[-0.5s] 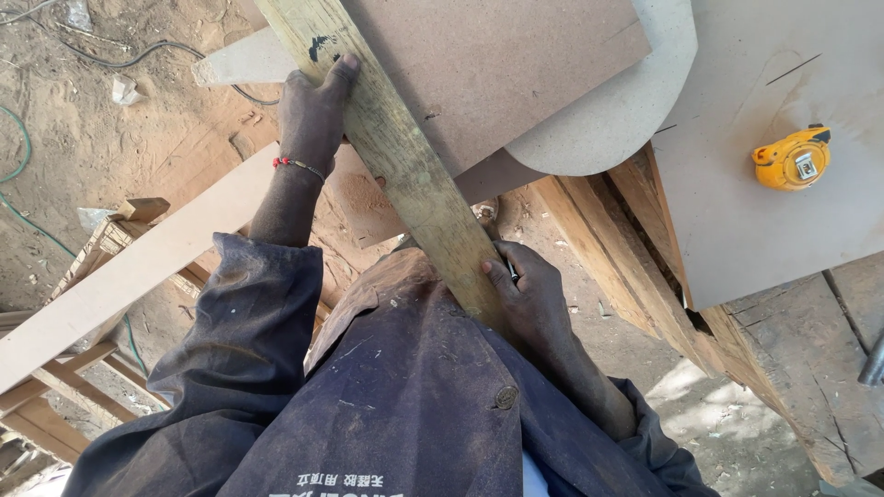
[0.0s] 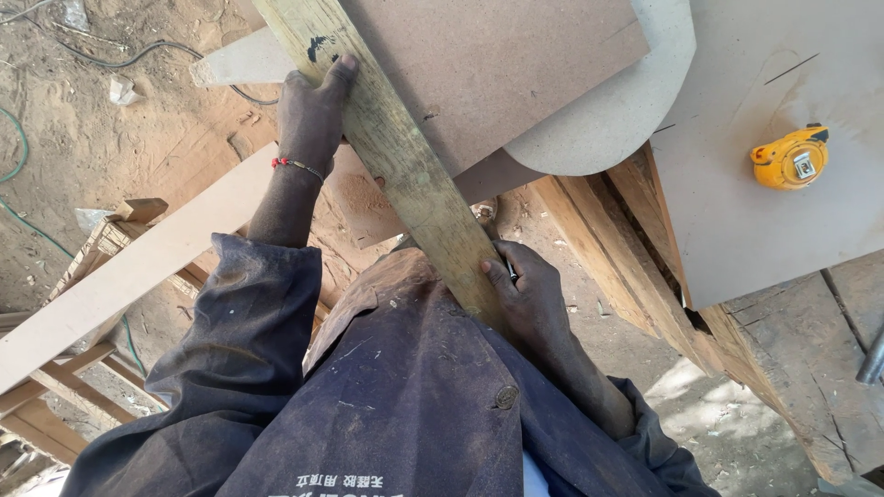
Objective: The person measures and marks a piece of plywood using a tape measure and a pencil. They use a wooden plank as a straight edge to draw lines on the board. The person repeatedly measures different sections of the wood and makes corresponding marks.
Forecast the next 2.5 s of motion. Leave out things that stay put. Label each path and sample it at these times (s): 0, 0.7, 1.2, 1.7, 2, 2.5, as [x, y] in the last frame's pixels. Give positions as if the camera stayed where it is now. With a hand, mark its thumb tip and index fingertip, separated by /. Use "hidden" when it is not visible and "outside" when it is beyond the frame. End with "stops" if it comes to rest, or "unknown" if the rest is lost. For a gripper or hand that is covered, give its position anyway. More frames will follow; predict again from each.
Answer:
pencil: [512, 272] [511, 271] [507, 196] [473, 157] outside outside
right hand: [486, 258]/[484, 247] [486, 258]/[484, 247] [501, 195]/[488, 174] [459, 152]/[460, 165] outside/[376, 40] outside/[365, 9]

